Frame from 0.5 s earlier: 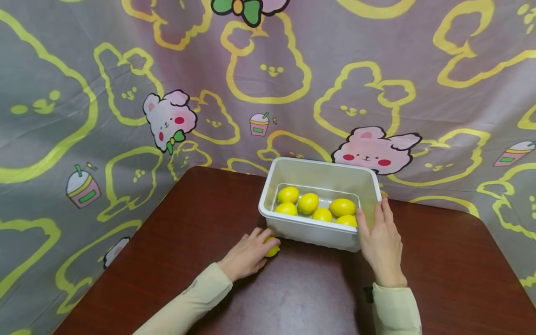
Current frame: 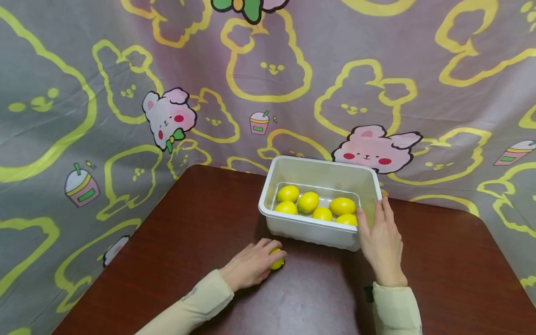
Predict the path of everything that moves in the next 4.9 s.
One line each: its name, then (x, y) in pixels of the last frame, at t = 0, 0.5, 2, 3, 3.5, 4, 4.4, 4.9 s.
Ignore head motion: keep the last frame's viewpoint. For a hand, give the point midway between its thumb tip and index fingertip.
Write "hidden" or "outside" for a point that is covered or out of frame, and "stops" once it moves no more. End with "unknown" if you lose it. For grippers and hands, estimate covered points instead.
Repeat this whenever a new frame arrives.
yellow lemon: (275, 259) (281, 266) (281, 263) (292, 256) (297, 252) (301, 239) (304, 227) (301, 207)
left hand: (278, 265) (283, 273) (282, 266) (294, 261) (301, 255) (304, 243) (307, 231) (306, 210)

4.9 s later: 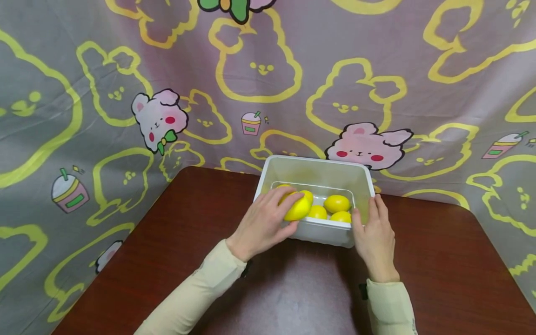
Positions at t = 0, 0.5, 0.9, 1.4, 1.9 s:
yellow lemon: (295, 206) (299, 199) (299, 198) (303, 195) (320, 194)
left hand: (299, 208) (301, 200) (301, 199) (303, 194) (292, 189)

